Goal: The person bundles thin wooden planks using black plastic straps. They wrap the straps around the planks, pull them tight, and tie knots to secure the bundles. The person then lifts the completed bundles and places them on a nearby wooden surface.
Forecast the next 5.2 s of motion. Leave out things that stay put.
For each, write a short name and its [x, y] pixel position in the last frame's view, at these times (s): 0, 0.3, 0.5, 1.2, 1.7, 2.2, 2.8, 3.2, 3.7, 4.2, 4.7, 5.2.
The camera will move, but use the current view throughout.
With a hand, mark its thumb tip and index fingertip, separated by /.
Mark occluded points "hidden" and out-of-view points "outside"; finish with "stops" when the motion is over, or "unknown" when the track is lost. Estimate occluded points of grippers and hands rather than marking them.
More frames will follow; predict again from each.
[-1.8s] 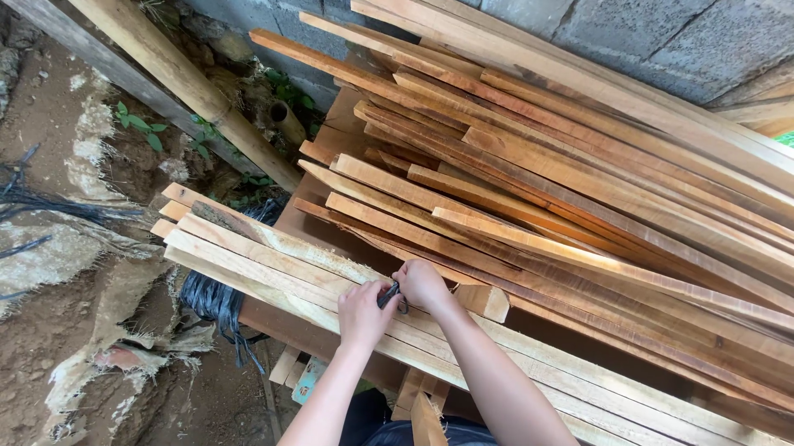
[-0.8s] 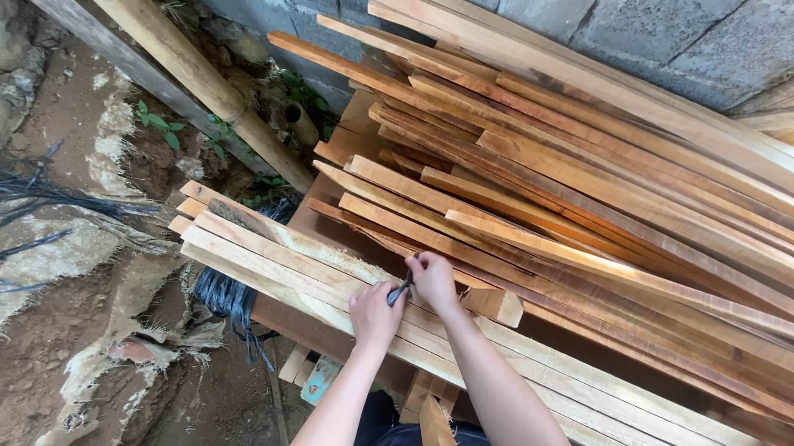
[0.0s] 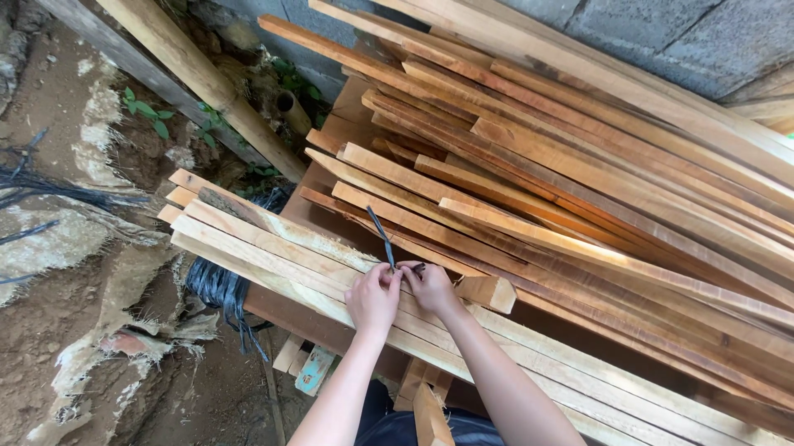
black plastic strap: [393, 269] [398, 266] [396, 270] [404, 277] [401, 277] [398, 279] [388, 286] [382, 276] [400, 286] [388, 259] [397, 281] [406, 284]
left hand: [400, 273]/[388, 270] [398, 269]/[393, 268] [394, 268]/[389, 268] [403, 288]/[402, 293] [401, 287]/[397, 291] [397, 286]/[385, 281] [382, 307]/[378, 297] [381, 296]/[383, 286] [391, 309]/[392, 302] [396, 281]/[396, 274] [405, 288]/[401, 284] [401, 296]/[402, 291]
right hand: [402, 270]/[400, 266] [404, 275]/[403, 270] [406, 271]/[406, 271] [417, 245]/[416, 255] [406, 273]/[403, 270] [407, 272]/[408, 271] [416, 266]/[415, 260] [415, 244]/[411, 246] [433, 238]/[426, 240] [391, 260]/[384, 258] [404, 264]/[399, 263] [404, 256]/[401, 258]

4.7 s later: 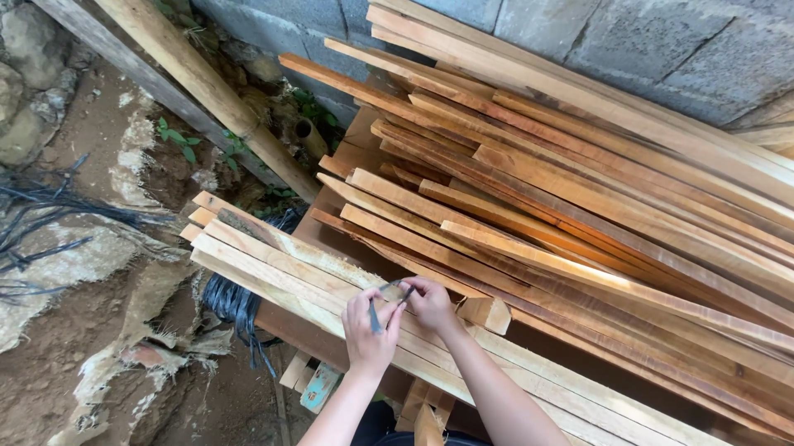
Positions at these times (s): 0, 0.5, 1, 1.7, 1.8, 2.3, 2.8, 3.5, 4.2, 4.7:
left hand: [402, 310]/[398, 306] [397, 318]/[399, 313] [398, 284]/[398, 284] [400, 294]/[399, 292] [400, 303]/[397, 303] [399, 299]/[400, 306] [396, 303]/[393, 302] [396, 307]/[390, 320] [393, 290]/[393, 284] [405, 304]/[402, 313]
right hand: [402, 286]/[398, 285] [403, 278]/[400, 281] [399, 295]/[394, 297] [403, 286]/[397, 292] [402, 284]/[396, 290] [404, 305]/[401, 294] [402, 309]/[398, 298] [417, 274]/[416, 281] stops

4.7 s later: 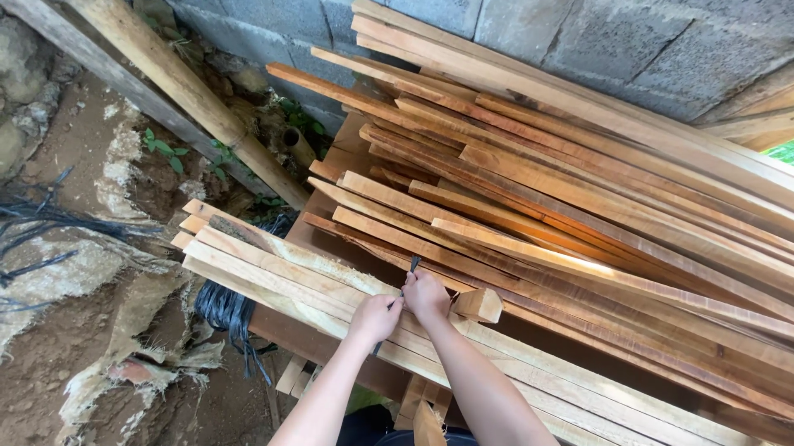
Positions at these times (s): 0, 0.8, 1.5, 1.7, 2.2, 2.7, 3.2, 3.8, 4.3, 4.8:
bundle of pale wooden planks: [464, 363] [461, 374] [463, 376] [459, 374] [460, 376] [455, 377] stops
left hand: [402, 300]/[399, 309] [392, 316]/[396, 324] [393, 322]/[389, 332] [391, 321]/[385, 332] [389, 326]/[383, 343] [389, 324]/[383, 337] [389, 325]/[384, 339] [389, 324]/[385, 336] [388, 323]/[384, 337] [386, 315]/[384, 331]
right hand: [409, 274]/[411, 283] [402, 287]/[405, 297] [399, 287]/[397, 293] [397, 284]/[393, 291] [403, 285]/[398, 291] [390, 297]/[398, 309] [407, 282]/[397, 292] [389, 301]/[397, 304] [403, 281]/[397, 293] [396, 290]/[392, 298]

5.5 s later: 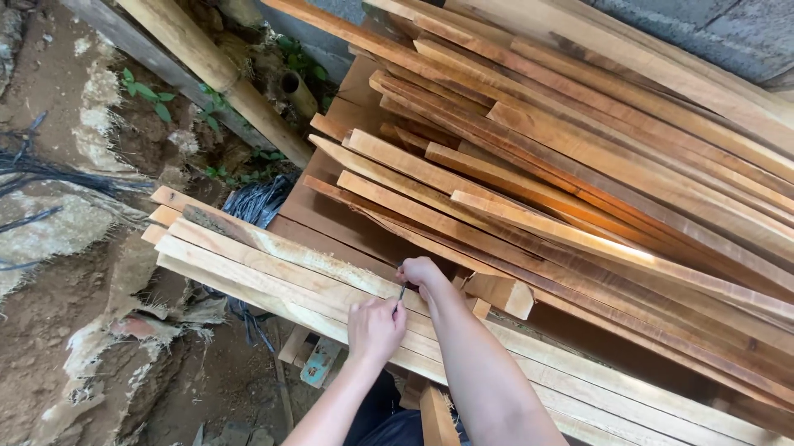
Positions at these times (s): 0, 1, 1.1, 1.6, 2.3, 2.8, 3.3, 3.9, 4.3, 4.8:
left hand: [401, 304]/[396, 317] [400, 345]/[401, 363] [400, 346]/[398, 365] [396, 347]/[396, 363] [393, 346]/[396, 361] [349, 259]/[357, 278] [396, 212]/[400, 232] [407, 214]/[407, 234] [401, 277]/[400, 270] [405, 274]/[398, 274]
right hand: [402, 267]/[398, 272] [413, 258]/[408, 265] [413, 256]/[408, 263] [413, 250]/[407, 262] [406, 268]/[402, 275] [404, 263]/[414, 272] [407, 269]/[403, 264] [397, 269]/[399, 279] [402, 264]/[397, 270] [403, 263]/[399, 270]

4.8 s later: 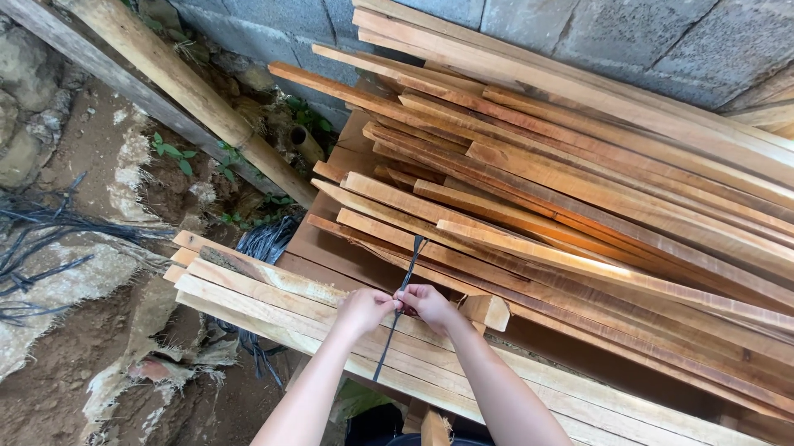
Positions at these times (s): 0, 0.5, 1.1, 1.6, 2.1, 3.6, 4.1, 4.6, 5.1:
bundle of pale wooden planks: [459, 379] [454, 381] [458, 383] [455, 387] [457, 388] [474, 381] [481, 382] [481, 363] [487, 360]
black plastic strap: [396, 317] [393, 316] [396, 323] [395, 327] [397, 329] [404, 322] [405, 335] [405, 326] [407, 315]
left hand: [399, 304]/[393, 305] [394, 300]/[391, 307] [397, 303]/[393, 307] [390, 306]/[387, 302] [390, 297]/[384, 298] [399, 316]/[387, 304] [360, 355]/[378, 348] [364, 339]/[383, 338] [370, 339]/[375, 340]
right hand: [398, 293]/[394, 301] [399, 306]/[396, 298] [392, 318]/[403, 316] [403, 328]/[416, 334] [404, 343]/[415, 346] [405, 281]/[400, 280] [385, 326]/[405, 321] [384, 301]/[396, 301] [401, 368]/[409, 325]

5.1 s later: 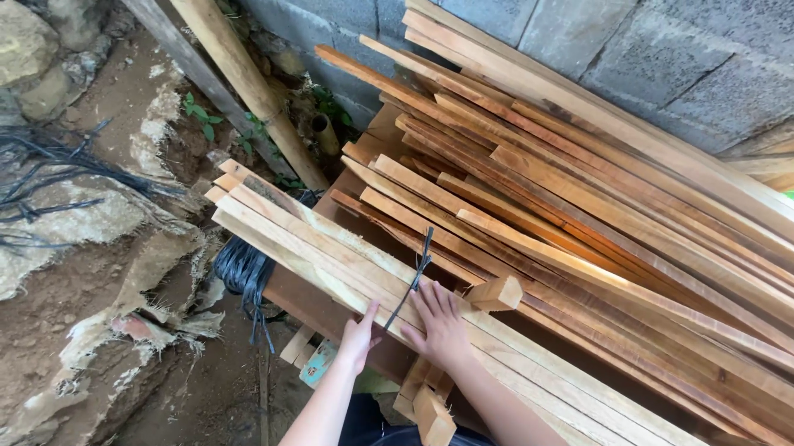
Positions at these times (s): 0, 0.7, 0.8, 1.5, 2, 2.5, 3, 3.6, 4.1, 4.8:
bundle of pale wooden planks: [476, 344] [482, 332] [482, 332] [482, 332] [482, 332] [482, 332] [482, 332] [509, 358] [509, 353] [486, 349]
black plastic strap: hidden hidden hidden hidden [273, 274] [356, 294] [545, 377] [555, 393] [545, 384] outside
left hand: [375, 302]/[376, 307] [277, 346]/[288, 344] [261, 342]/[270, 340] [258, 283]/[255, 272] [268, 287]/[258, 266] [273, 289]/[261, 265] [358, 305]/[353, 292] [444, 353]/[448, 308] [443, 352]/[447, 305] outside/[602, 383]
right hand: [403, 329]/[416, 290] [312, 330]/[322, 322] [287, 341]/[298, 332] [282, 266]/[293, 267] [278, 268]/[278, 278] [364, 301]/[362, 303] [536, 379]/[533, 389] [551, 393]/[567, 385] [542, 390]/[559, 381] outside

